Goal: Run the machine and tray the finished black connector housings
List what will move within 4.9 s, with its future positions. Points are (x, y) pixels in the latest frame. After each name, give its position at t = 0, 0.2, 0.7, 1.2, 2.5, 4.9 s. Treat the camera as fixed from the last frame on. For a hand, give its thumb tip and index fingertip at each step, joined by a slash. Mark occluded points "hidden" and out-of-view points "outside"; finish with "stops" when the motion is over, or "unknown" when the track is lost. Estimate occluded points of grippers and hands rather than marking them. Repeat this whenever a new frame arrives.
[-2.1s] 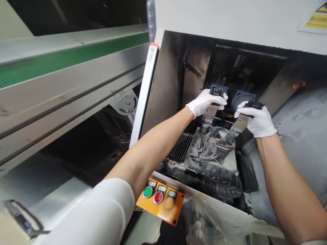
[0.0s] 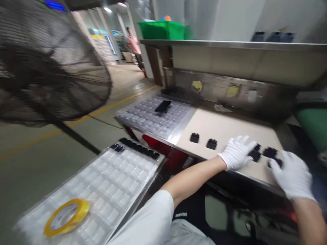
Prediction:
black connector housing: (255, 156) (253, 156) (257, 161) outside hidden hidden
black connector housing: (271, 165) (268, 163) (281, 178) hidden hidden hidden
left hand: (250, 157)/(251, 144) (252, 160)/(248, 155) (265, 168)/(256, 162) outside unknown

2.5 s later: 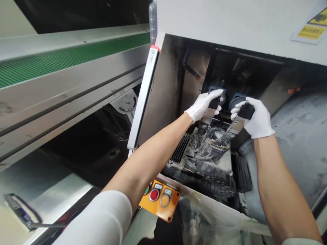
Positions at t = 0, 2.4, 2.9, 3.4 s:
orange air blow gun: hidden (68, 235) outside outside
right hand: (248, 97)/(240, 104) (76, 236)/(100, 214) unknown

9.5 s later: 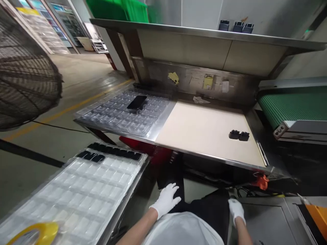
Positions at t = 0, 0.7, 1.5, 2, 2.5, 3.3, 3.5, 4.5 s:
black connector housing: (234, 135) (235, 136) (216, 165) (189, 207) (189, 195) (181, 196) (183, 195) hidden
orange air blow gun: (262, 182) (262, 182) (262, 182) (268, 181) (251, 198) (214, 233) (215, 231) (230, 234)
left hand: (179, 199)/(178, 188) (235, 142)/(237, 128) (220, 158)/(218, 155) (195, 220)/(196, 201) (195, 203)/(194, 194) (183, 202)/(184, 193) (186, 202)/(186, 195) (236, 145)/(238, 132)
right hand: (231, 199)/(232, 201) (245, 143)/(246, 131) (249, 188)/(255, 181) (255, 179)/(253, 176) unknown

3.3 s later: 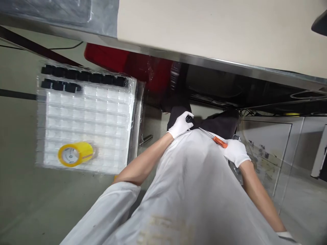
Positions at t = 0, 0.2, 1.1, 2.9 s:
black connector housing: (190, 119) (191, 119) hidden (275, 20)
orange air blow gun: (220, 142) (222, 141) (234, 142) (228, 132)
left hand: (193, 124)/(193, 117) (196, 125)/(196, 119) (313, 33)/outside unknown
right hand: (216, 144)/(222, 149) (217, 146)/(222, 149) (231, 144)/(230, 145) (229, 138)/(232, 140)

